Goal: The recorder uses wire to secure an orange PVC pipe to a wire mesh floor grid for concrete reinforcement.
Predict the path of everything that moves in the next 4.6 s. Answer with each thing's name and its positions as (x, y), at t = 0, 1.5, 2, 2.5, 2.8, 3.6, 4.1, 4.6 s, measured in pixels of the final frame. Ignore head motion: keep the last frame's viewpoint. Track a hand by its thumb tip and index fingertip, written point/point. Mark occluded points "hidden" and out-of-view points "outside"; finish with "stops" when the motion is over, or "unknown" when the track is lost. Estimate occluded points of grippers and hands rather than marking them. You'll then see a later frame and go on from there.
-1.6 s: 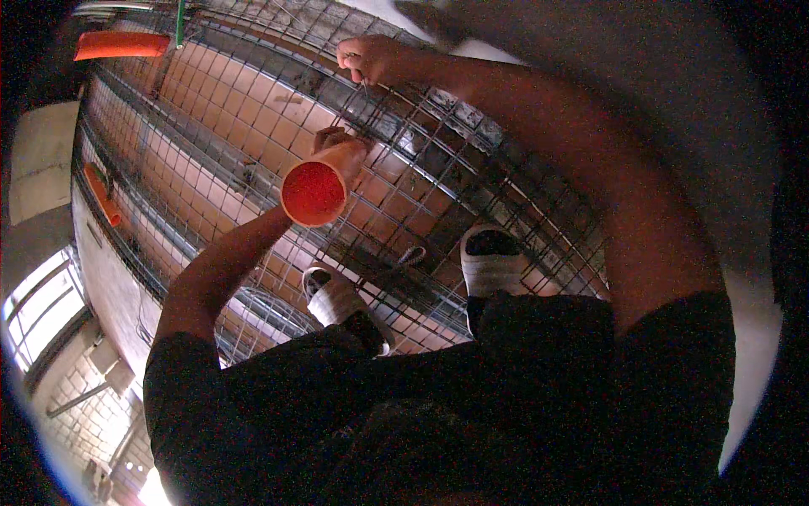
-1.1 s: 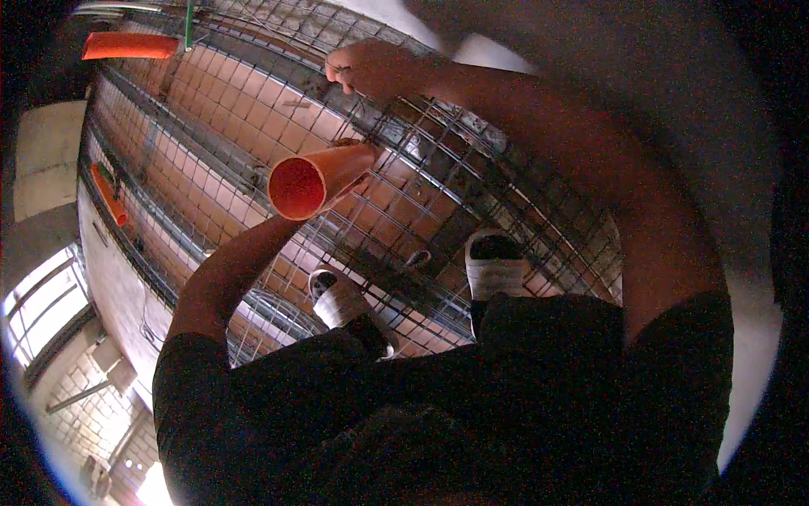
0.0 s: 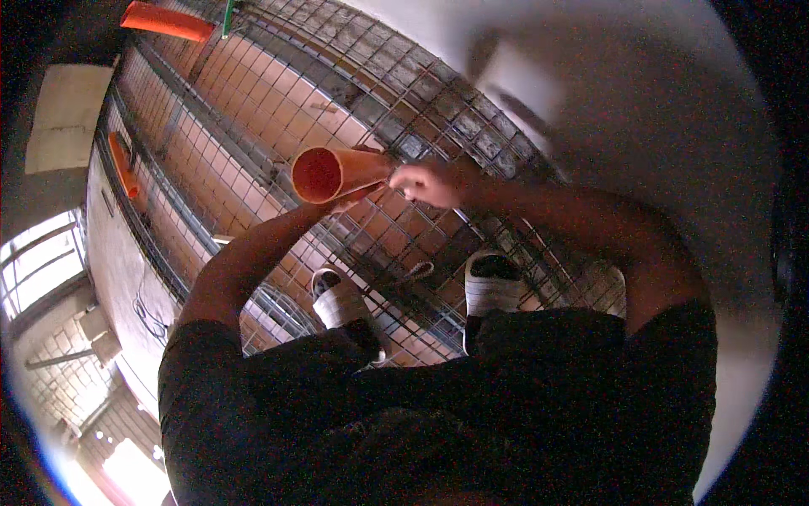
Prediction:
thin metal tie wire: (383, 185) (390, 194) (363, 187) (347, 187) (352, 180) (356, 174) (358, 174) (344, 180)
left hand: (392, 172)/(394, 153) (386, 207)/(386, 198) (356, 207)/(355, 200) (333, 200)/(330, 201) (337, 188)/(333, 187) (335, 175)/(328, 173) (335, 173)/(326, 166) (325, 175)/(319, 175)
right hand: (405, 199)/(392, 193) (353, 189)/(334, 155) (368, 194)/(343, 150) (378, 193)/(354, 160) (377, 189)/(356, 158) (393, 185)/(363, 165) (449, 140)/(444, 110) (439, 149)/(435, 151)

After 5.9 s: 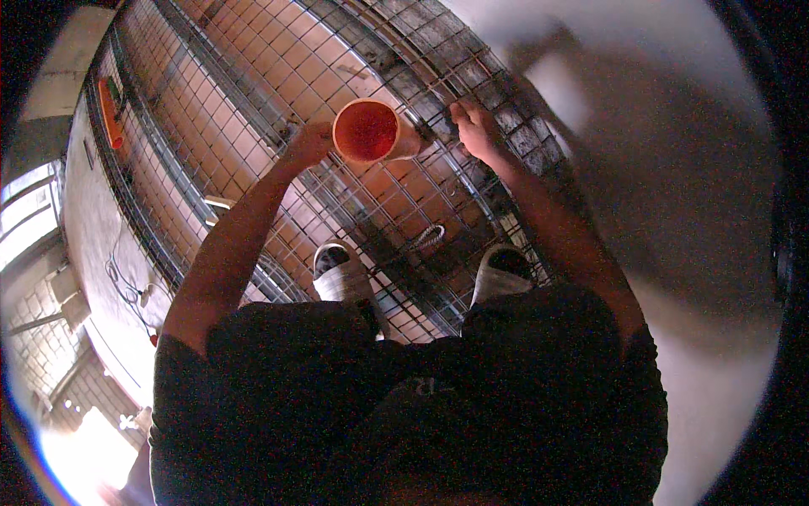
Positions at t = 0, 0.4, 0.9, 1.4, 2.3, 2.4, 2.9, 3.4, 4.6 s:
thin metal tie wire: (432, 142) (427, 132) (380, 145) (373, 139) (382, 166) (385, 168) (390, 164) (367, 158) (356, 138)
left hand: (342, 140)/(345, 134) (344, 131)/(339, 123) (354, 132)/(343, 125) (358, 128)/(346, 122) (406, 197)/(402, 224) (389, 183)/(403, 202) (371, 170)/(384, 174) (336, 165)/(352, 166) (334, 111)/(350, 130)
right hand: (451, 106)/(456, 114) (439, 121)/(443, 98) (413, 161)/(417, 117) (416, 157)/(417, 107) (408, 163)/(415, 101) (415, 158)/(425, 95) (406, 164)/(412, 101) (412, 157)/(405, 134) (427, 125)/(412, 136)

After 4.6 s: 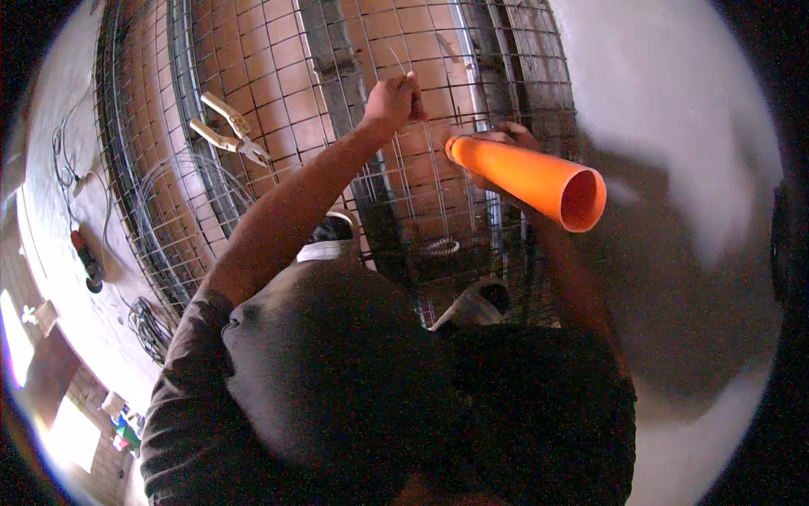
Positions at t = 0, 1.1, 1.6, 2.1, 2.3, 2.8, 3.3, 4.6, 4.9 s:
thin metal tie wire: (423, 116) (471, 117) (471, 119) (456, 115) (457, 114) (448, 113) (441, 140) stops
left hand: (413, 74)/(416, 102) (484, 86)/(478, 82) (479, 87)/(470, 80) (481, 79)/(474, 73) (483, 71)/(485, 68) (444, 49)/(468, 79) (429, 108)/(422, 131) (428, 153)/(426, 147) (430, 150)/(425, 148)
right hand: (500, 147)/(480, 148) (477, 181)/(476, 154) (514, 161)/(520, 138) (558, 111)/(555, 99) (539, 112)/(528, 97) (531, 163)/(522, 129) (502, 166)/(495, 147) (499, 163)/(494, 145) (506, 107)/(499, 100)

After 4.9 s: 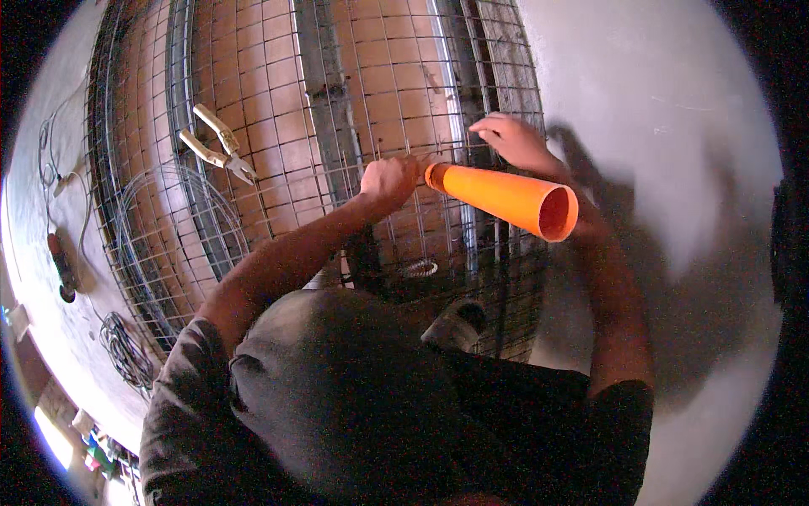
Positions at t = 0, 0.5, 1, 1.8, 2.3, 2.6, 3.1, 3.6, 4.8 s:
thin metal tie wire: (425, 170) (431, 159) (428, 160) (432, 155) (433, 155) (451, 137) (451, 144) (463, 129) (453, 137)
left hand: (409, 176)/(405, 174) (415, 177)/(409, 173) (403, 156)/(394, 155) (406, 177)/(402, 176) (413, 152)/(411, 145) (455, 119)/(453, 113) (463, 122)/(456, 120) (499, 88)/(492, 85) (461, 131)/(461, 128)
right hand: (483, 136)/(476, 130) (452, 139)/(447, 138) (452, 137)/(453, 136) (456, 121)/(461, 124) (470, 114)/(471, 116) (472, 114)/(471, 109) (468, 135)/(478, 129) (460, 144)/(468, 134) (470, 118)/(483, 128)

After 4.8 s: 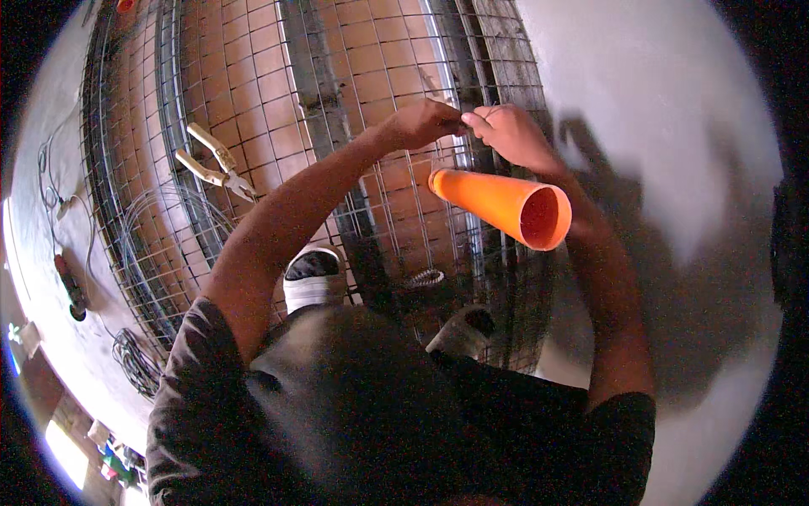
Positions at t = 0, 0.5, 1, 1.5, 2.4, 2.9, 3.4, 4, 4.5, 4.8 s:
thin metal tie wire: (453, 142) (446, 149) (442, 160) hidden hidden (467, 160) (468, 163) (475, 189) stops
left hand: (461, 135)/(460, 131) (446, 130)/(441, 127) (437, 145)/(431, 140) (431, 139)/(434, 140) (446, 165)/(448, 149) (468, 163)/(464, 160) (460, 156)/(462, 155) (451, 157)/(455, 153) (454, 164)/(463, 168) (469, 171)/(471, 166)
right hand: (468, 122)/(483, 131) (541, 183)/(539, 176) (486, 174)/(486, 168) (491, 157)/(481, 157) (471, 145)/(470, 145) (465, 133)/(463, 148) (522, 235)/(518, 222) (477, 201)/(478, 197) (471, 195)/(474, 192) (469, 197)/(472, 196)

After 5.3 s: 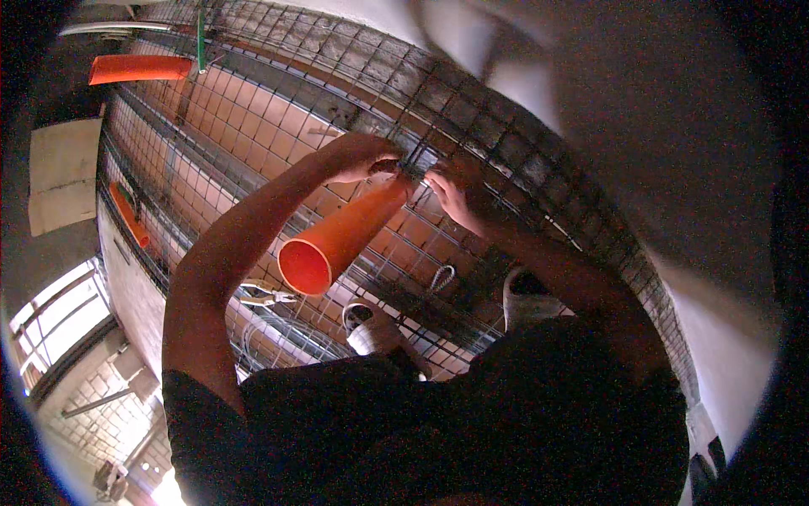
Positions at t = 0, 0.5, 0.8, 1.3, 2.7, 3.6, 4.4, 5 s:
thin metal tie wire: (412, 177) (414, 179) (415, 177) (415, 174) hidden (398, 167) (408, 174) (414, 175)
left hand: (392, 173)/(394, 162) (387, 169)/(388, 163) (390, 171)/(397, 162) (400, 160)/(406, 153) (404, 167)/(403, 160) (392, 155)/(390, 155) (374, 175)/(399, 171) (378, 171)/(396, 165)
right hand: (422, 183)/(424, 175) (433, 183)/(432, 174) (433, 182)/(435, 181) (424, 190)/(431, 177) (443, 236)/(438, 212) (451, 293)/(448, 283) (445, 286)/(445, 279) (440, 285)/(439, 277)

